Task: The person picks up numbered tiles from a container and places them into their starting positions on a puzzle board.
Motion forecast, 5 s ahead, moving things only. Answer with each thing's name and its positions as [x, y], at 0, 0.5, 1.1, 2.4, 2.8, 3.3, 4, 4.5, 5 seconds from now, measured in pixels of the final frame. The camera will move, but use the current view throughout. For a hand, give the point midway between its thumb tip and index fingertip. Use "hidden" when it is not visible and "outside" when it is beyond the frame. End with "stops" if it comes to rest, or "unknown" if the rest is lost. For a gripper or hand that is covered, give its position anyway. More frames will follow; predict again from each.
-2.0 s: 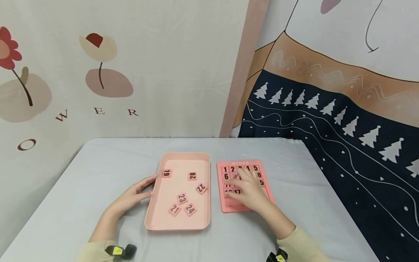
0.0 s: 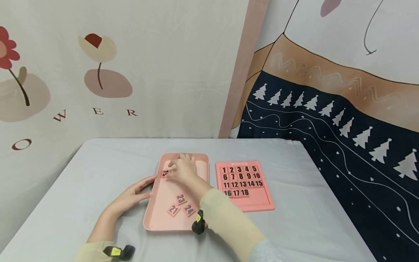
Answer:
pink number 19 tile: [166, 173] [167, 174] [171, 170] [213, 189] [232, 192] [250, 195] [255, 194] stops
right hand: [161, 171] [162, 175] [167, 170] [209, 188] [227, 190] [245, 193] [250, 192] stops

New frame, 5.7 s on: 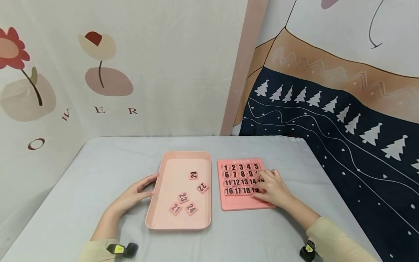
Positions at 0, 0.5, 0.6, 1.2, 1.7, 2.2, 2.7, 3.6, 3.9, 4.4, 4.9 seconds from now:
pink number 20 tile: [194, 175] [194, 175] [194, 175] [194, 175] [194, 175] [194, 175] [194, 174] [219, 173] [239, 180] [263, 187] [265, 190]
right hand: [252, 196] [245, 189] [242, 186] [208, 175] [190, 173] [189, 176] [190, 176] [216, 177] [234, 184] [259, 191] [261, 194]

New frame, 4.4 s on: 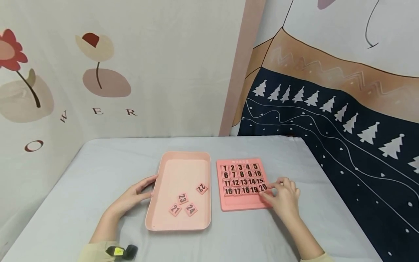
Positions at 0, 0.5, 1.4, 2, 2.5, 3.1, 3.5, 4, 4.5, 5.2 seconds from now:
pink number 21 tile: [175, 210] [175, 210] [175, 210] [175, 210] [175, 210] [175, 209] [174, 210] [177, 209] [198, 201] [225, 198]
right hand: [259, 192] [261, 194] [259, 192] [211, 189] [178, 204] [171, 213] [171, 213] [173, 212] [195, 203] [222, 199]

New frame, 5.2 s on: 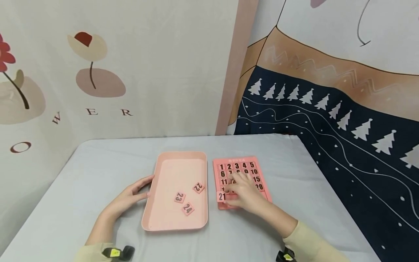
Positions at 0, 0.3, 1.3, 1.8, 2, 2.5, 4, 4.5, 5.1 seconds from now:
pink number 22 tile: [198, 188] [198, 188] [198, 188] [198, 188] [198, 188] [199, 187] [202, 184] [223, 189] [237, 198]
right hand: [219, 198] [223, 199] [223, 200] [210, 192] [201, 190] [191, 190] [198, 186] [219, 189] [233, 197]

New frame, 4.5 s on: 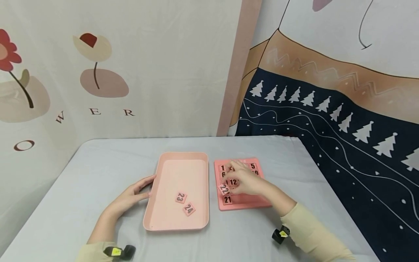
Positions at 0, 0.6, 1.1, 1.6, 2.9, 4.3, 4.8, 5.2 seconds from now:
pink number 22 tile: [224, 189] [238, 198] stops
pink number 23 tile: [181, 198] [181, 198] [181, 198] [181, 198] [181, 198] [193, 197] [217, 201] [234, 200]
right hand: [220, 189] [234, 198] [233, 198] [231, 197] [179, 198] [188, 199] [212, 201] [229, 199]

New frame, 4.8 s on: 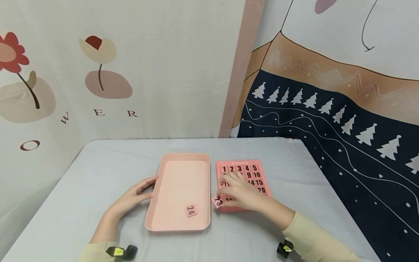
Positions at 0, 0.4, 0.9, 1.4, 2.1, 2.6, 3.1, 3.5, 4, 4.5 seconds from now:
pink number 23 tile: [218, 202] [236, 201] [249, 200] [249, 199] [246, 200] stops
right hand: [214, 202] [230, 200] [243, 199] [242, 199] [239, 200] [228, 191] [196, 209] [187, 216] stops

